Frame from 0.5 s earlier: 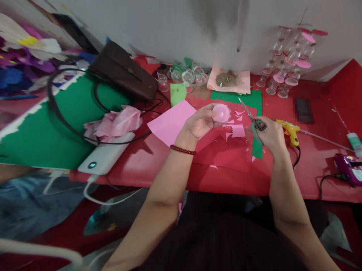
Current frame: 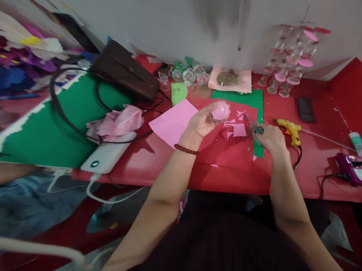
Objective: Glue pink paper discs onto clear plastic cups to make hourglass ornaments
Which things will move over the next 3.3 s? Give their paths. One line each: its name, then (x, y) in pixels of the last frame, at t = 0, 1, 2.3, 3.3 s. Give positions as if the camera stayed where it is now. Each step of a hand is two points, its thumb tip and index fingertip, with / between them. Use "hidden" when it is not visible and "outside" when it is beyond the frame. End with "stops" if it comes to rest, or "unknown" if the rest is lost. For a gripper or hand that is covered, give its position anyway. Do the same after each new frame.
clear plastic cup with pink paper disc: (220, 112) (232, 118) (240, 129) (241, 128)
scissors with grey-green handles: (254, 126) (254, 128) (266, 138) (266, 138)
left hand: (218, 104)/(221, 102) (233, 115)/(235, 109) (247, 134)/(246, 124) (245, 134)/(243, 122)
right hand: (257, 133)/(256, 131) (257, 135)/(256, 132) (245, 115)/(246, 128) (254, 111)/(247, 123)

